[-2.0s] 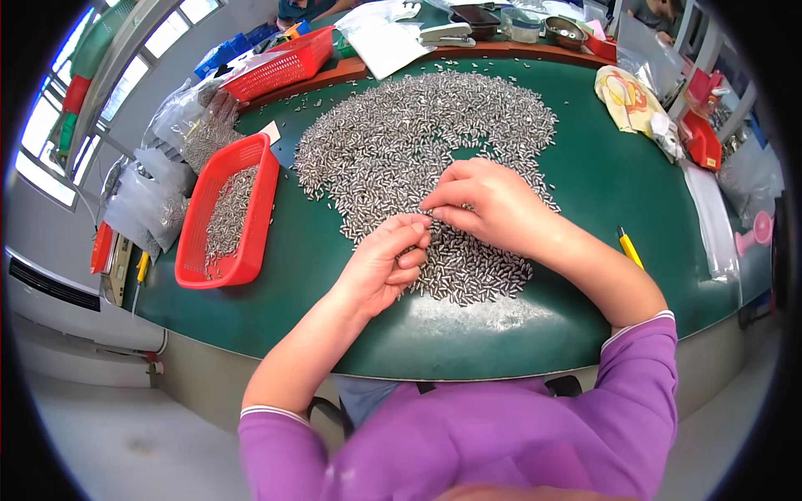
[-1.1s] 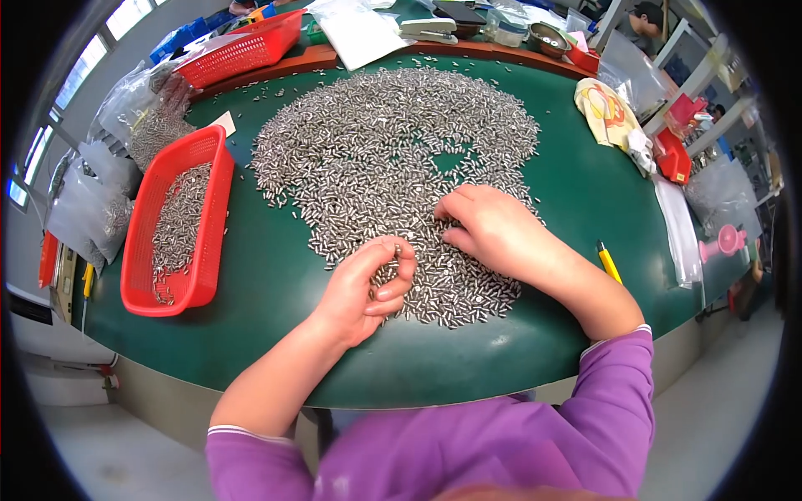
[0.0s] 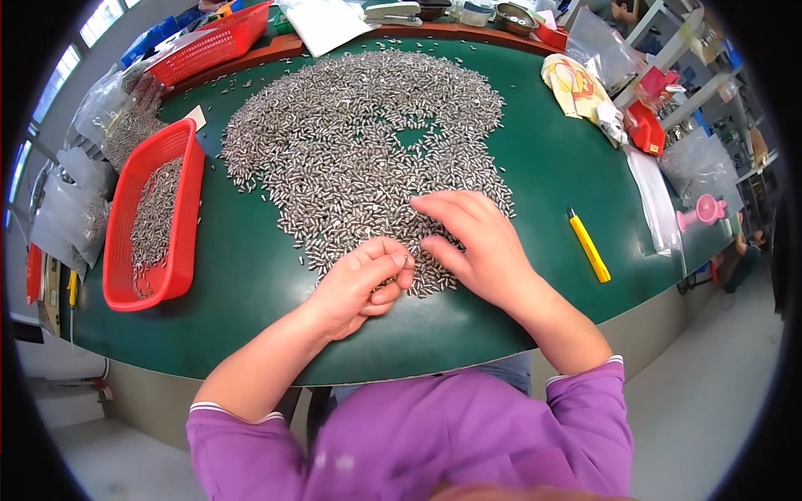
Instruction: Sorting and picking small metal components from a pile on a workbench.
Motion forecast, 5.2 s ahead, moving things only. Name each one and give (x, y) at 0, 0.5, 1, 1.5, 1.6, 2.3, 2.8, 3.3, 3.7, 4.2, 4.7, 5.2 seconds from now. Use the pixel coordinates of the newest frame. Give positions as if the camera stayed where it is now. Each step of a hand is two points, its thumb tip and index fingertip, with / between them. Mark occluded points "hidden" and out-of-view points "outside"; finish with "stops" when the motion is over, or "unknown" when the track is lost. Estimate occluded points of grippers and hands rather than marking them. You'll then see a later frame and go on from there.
right hand: (429, 239)/(420, 204) (433, 231)/(431, 215) (430, 235)/(420, 225) (440, 239)/(436, 220) (436, 236)/(437, 226) (431, 234)/(422, 209) (418, 249)/(417, 236) (438, 238)/(431, 209) (423, 236)/(426, 227) (450, 233)/(447, 211) (452, 233)/(451, 219) (434, 232)/(432, 222)

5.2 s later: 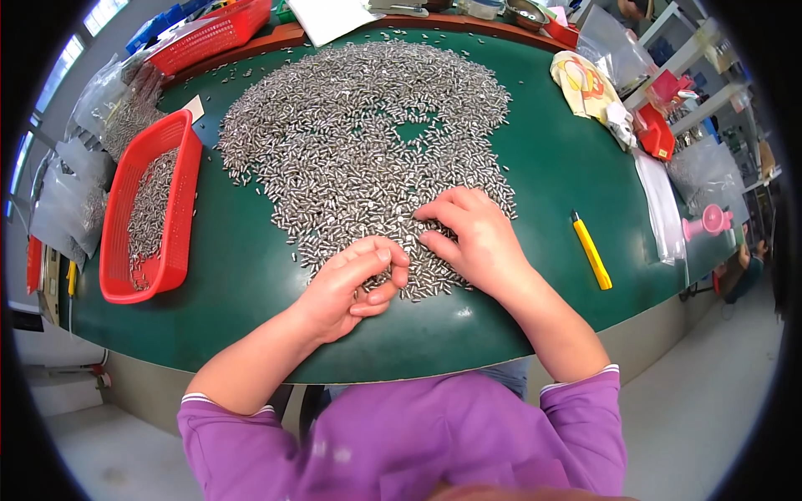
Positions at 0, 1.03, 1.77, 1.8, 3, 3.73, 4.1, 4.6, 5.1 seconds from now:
left hand: (385, 247)/(401, 259) (382, 248)/(397, 255) (396, 263)/(404, 254) (400, 264)/(406, 253) (385, 253)/(393, 257) (390, 252)/(399, 260) (382, 245)/(399, 257) (390, 257)/(397, 255) (382, 253)/(402, 259)
right hand: (431, 231)/(429, 221) (457, 228)/(459, 210) (418, 258)/(409, 228) (413, 265)/(404, 233) (420, 250)/(423, 238) (422, 242)/(417, 221) (422, 240)/(426, 231) (414, 254)/(410, 237) (438, 226)/(440, 217)

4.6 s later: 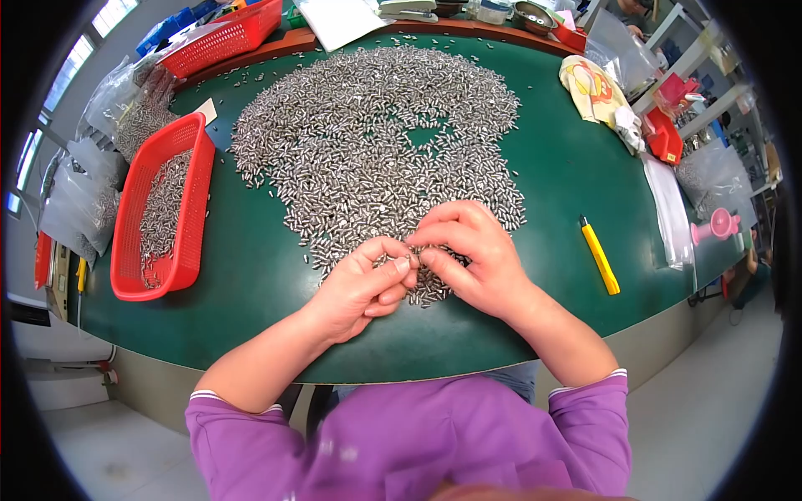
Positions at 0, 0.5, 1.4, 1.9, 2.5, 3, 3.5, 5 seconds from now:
handful of small metal pins: (387, 267) (393, 272) (389, 270) (383, 267) (387, 266) (383, 268) (383, 272) (151, 157)
left hand: (401, 260)/(408, 259) (393, 256)/(413, 262) (405, 265)/(414, 261) (403, 261)/(411, 259) (393, 249)/(402, 248) (382, 242)/(397, 247) (399, 260)/(409, 257) (126, 148)/(143, 137)
right hand: (425, 257)/(421, 241) (449, 230)/(451, 221) (423, 266)/(419, 253) (422, 273)/(409, 251) (434, 245)/(434, 233) (433, 245)/(434, 237) (416, 265)/(420, 252) (430, 241)/(423, 227)

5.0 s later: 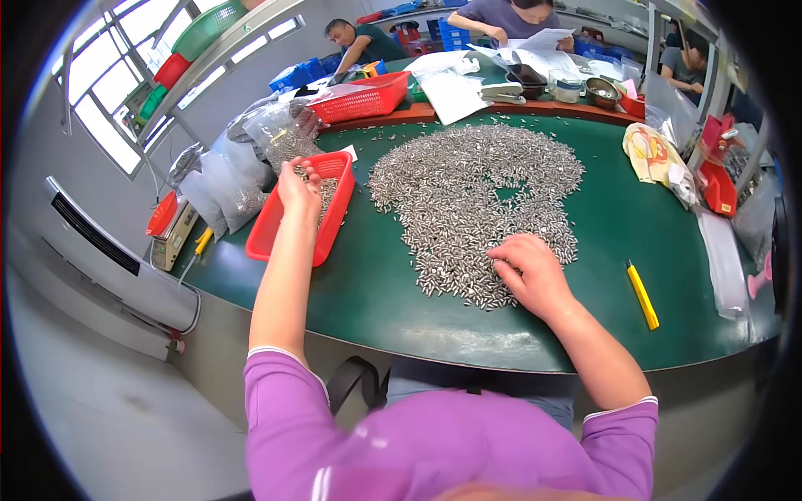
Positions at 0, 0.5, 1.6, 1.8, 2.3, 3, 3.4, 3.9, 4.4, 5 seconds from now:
handful of small metal pins: hidden hidden hidden hidden (468, 249) (471, 279) (471, 271) (469, 279) (469, 275) (471, 272)
left hand: (283, 160)/(298, 157) (301, 146)/(317, 148) (468, 247)/(464, 206) (469, 246)/(470, 211) (474, 249)/(476, 242) (478, 274)/(482, 272) (470, 258)/(482, 269) (476, 276)/(484, 270) (473, 265)/(482, 270) (470, 263)/(480, 269)
right hand: (498, 265)/(495, 254) (502, 262)/(500, 249) (495, 250)/(474, 244) (493, 263)/(488, 254) (504, 256)/(497, 244) (493, 270)/(485, 247) (503, 269)/(504, 264) (485, 273)/(480, 265) (489, 276)/(488, 260) (508, 271)/(507, 253)

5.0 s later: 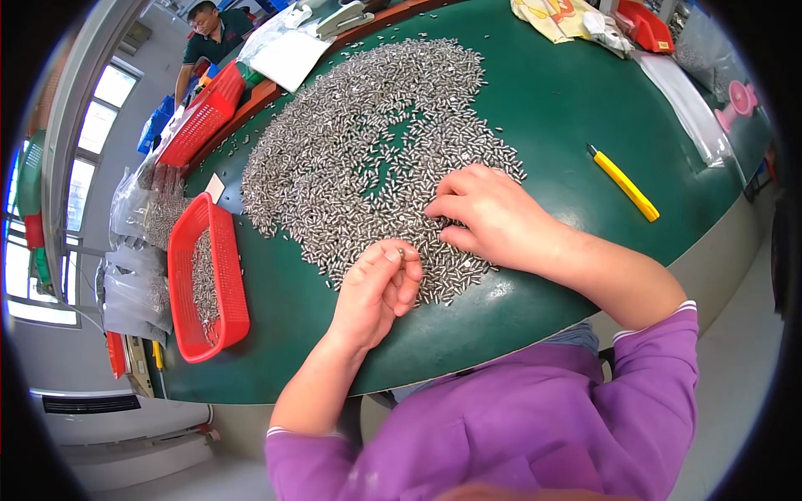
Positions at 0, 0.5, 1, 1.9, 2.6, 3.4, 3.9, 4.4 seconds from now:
right hand: (446, 230)/(433, 210) (425, 240)/(421, 228) (446, 233)/(434, 218) (440, 238)/(431, 222) (430, 242)/(425, 232) (434, 241)/(428, 230) (421, 251)/(402, 234) (432, 243)/(421, 228)

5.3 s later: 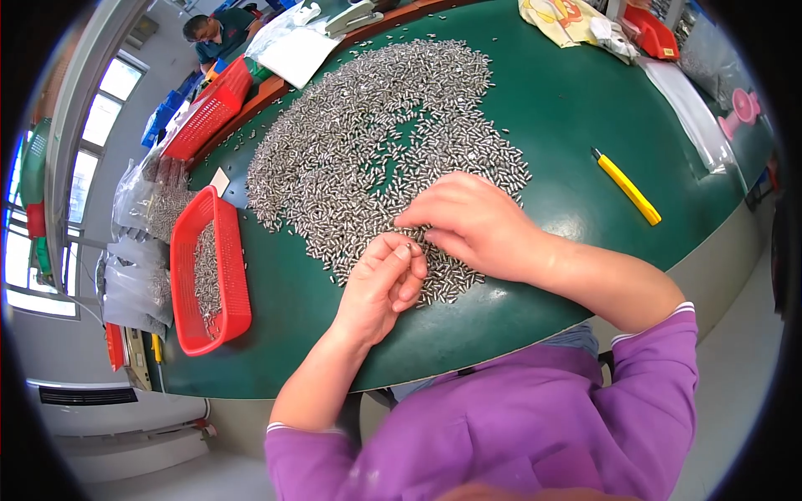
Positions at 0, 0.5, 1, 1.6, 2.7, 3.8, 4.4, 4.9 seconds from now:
left hand: (406, 247)/(412, 245) (394, 243)/(409, 239) (401, 244)/(414, 243) (409, 252)/(418, 245) (402, 246)/(416, 246) (401, 249)/(421, 238) (385, 239)/(409, 245) (389, 238)/(415, 228)
right hand: (428, 238)/(413, 220) (427, 234)/(425, 220) (446, 230)/(432, 205) (425, 256)/(406, 248) (447, 221)/(431, 203) (440, 222)/(437, 210) (431, 238)/(426, 223) (432, 228)/(429, 214)

